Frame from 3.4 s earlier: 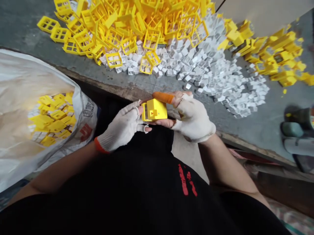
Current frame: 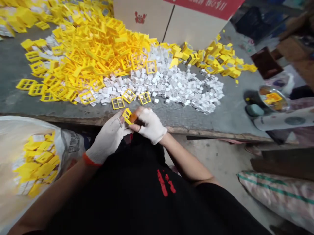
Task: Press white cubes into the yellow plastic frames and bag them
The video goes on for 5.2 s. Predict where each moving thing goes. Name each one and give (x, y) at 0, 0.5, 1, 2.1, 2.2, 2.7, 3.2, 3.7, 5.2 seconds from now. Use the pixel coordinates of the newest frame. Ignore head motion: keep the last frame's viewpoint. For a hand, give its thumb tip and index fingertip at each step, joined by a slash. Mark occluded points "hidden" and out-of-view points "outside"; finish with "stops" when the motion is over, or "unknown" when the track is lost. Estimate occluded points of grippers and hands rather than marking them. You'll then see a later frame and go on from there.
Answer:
yellow plastic frame: (128, 117) (125, 126) (133, 133) (135, 135) (135, 134) (133, 134) (136, 147) (139, 138) (137, 141)
small white cube: hidden hidden (143, 132) (137, 132) (137, 131) (135, 131) hidden hidden hidden
small white cube: hidden hidden hidden (167, 102) (163, 101) (159, 103) (134, 145) hidden hidden
left hand: (127, 114)/(132, 112) (124, 118)/(126, 118) (129, 127)/(133, 123) (133, 129)/(135, 130) (133, 130)/(134, 131) (130, 132)/(132, 130) (136, 134)/(140, 138) (141, 137)/(143, 136) (133, 134)/(139, 137)
right hand: (126, 124)/(131, 123) (156, 103)/(157, 99) (141, 136)/(141, 131) (166, 103)/(167, 101) (163, 103)/(163, 102) (162, 107)/(159, 101) (137, 148)/(131, 143) (171, 111)/(168, 107) (154, 133)/(142, 128)

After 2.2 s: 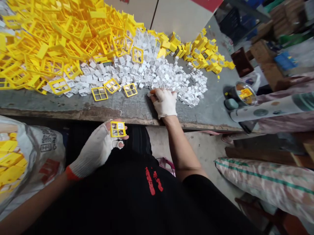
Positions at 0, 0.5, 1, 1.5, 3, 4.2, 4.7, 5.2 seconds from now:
yellow plastic frame: (118, 129) (116, 129) (119, 143) (123, 133) (122, 136) (103, 121) (99, 120) (99, 119)
small white cube: (149, 94) (146, 96) (116, 140) hidden hidden hidden hidden hidden
left hand: (115, 124)/(118, 125) (112, 126)/(115, 125) (119, 129)/(124, 133) (124, 131)/(127, 130) (117, 129)/(124, 132) (108, 119)/(107, 118) (103, 110)/(107, 105) (97, 113)/(100, 112)
right hand: (150, 96)/(149, 95) (149, 100)/(146, 94) (119, 144)/(113, 138) (157, 104)/(154, 100) (139, 127)/(127, 122) (156, 84)/(149, 79) (155, 52)/(159, 54) (168, 45)/(169, 40)

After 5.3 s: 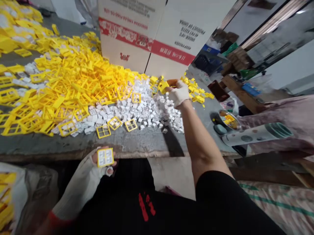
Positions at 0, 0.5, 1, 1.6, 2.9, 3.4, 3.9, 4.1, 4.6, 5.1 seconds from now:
yellow plastic frame: (105, 157) (115, 168) (113, 179) (115, 189) (94, 204) hidden hidden hidden hidden hidden
yellow plastic box housing: (164, 86) (147, 139) (122, 179) (127, 184) (102, 198) hidden hidden hidden hidden hidden
yellow plastic frame: (131, 125) (131, 125) (131, 125) (131, 125) (131, 125) (131, 125) (131, 127) (119, 162) (114, 207) (118, 212)
small white cube: hidden hidden hidden hidden hidden hidden hidden hidden (145, 126) (142, 133)
left hand: (103, 153)/(105, 149) (112, 165)/(116, 159) (113, 173)/(118, 167) (116, 187)/(120, 174) (102, 181)/(114, 161) unknown
right hand: (162, 92)/(163, 86) (147, 146)/(143, 132) (122, 198)/(116, 167) (124, 200)/(115, 174) (101, 206)/(103, 173) unknown

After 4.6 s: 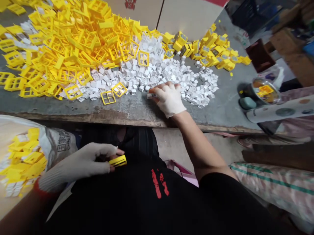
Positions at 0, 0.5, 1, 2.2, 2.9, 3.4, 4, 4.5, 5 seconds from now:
yellow plastic frame: (118, 161) (119, 163) (123, 137) (113, 128) (120, 130) (119, 131) (122, 136) (122, 134) (128, 133)
small white cube: (150, 96) (147, 104) (127, 129) (112, 125) (117, 126) (116, 127) hidden hidden hidden
small white cube: hidden hidden hidden (136, 105) (123, 126) (121, 127) (124, 130) hidden hidden
small white cube: hidden hidden hidden hidden (154, 95) (149, 106) (130, 136) (120, 138) (126, 137)
left hand: (115, 165)/(114, 165) (120, 162)/(112, 162) (122, 135)/(126, 130) (109, 122)/(113, 123) (120, 126)/(120, 125) (116, 126)/(117, 125) (120, 135)/(120, 127) (121, 130)/(123, 127) (127, 129)/(126, 127)
right hand: (152, 96)/(149, 94) (151, 102)/(148, 97) (129, 134)/(127, 130) (140, 107)/(135, 103) (155, 103)/(148, 99) (152, 109)/(148, 106) (131, 140)/(131, 137) (147, 131)/(142, 124) (164, 104)/(163, 104)

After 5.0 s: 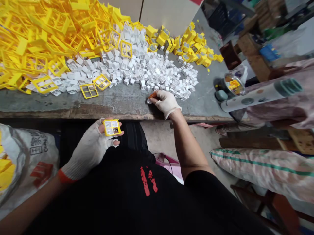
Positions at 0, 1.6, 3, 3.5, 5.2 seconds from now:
yellow plastic frame: (112, 127) (94, 117) (102, 130) (99, 135) hidden
yellow plastic box housing: hidden hidden (124, 111) (106, 132) hidden
small white cube: (149, 101) (99, 119) (106, 133) hidden hidden
left hand: (110, 123)/(111, 122) (93, 114)/(89, 109) (95, 126)/(99, 122) (98, 130)/(101, 125) outside
right hand: (150, 99)/(148, 98) (148, 54)/(150, 47) (124, 120)/(115, 104) (108, 143)/(99, 120) (102, 90)/(96, 88)

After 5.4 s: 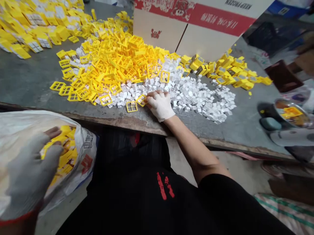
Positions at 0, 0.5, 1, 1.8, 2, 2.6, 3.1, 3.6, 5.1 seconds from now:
yellow plastic frame: (142, 101) (142, 126) (140, 128) (142, 130) (145, 133) (141, 134) (140, 134) (147, 148) (139, 138)
small white cube: hidden hidden hidden (160, 122) (157, 129) (144, 137) (143, 138) (149, 153) hidden
small white cube: hidden hidden hidden (154, 116) (154, 116) (154, 116) (156, 122) (147, 144) hidden
left hand: (64, 139)/(66, 132) (145, 125)/(142, 120) (140, 125)/(141, 123) (140, 127)/(143, 125) (144, 130)/(145, 125) (139, 130)/(141, 130) (137, 130)/(141, 131) (146, 140)/(151, 145) (139, 134)/(140, 130)
right hand: (147, 102)/(144, 102) (164, 112)/(166, 102) (170, 111)/(167, 104) (159, 126)/(160, 118) (156, 134)/(159, 127) (158, 129)/(153, 123) (155, 124)/(155, 121) (149, 145)/(144, 144) (144, 142)/(141, 139)

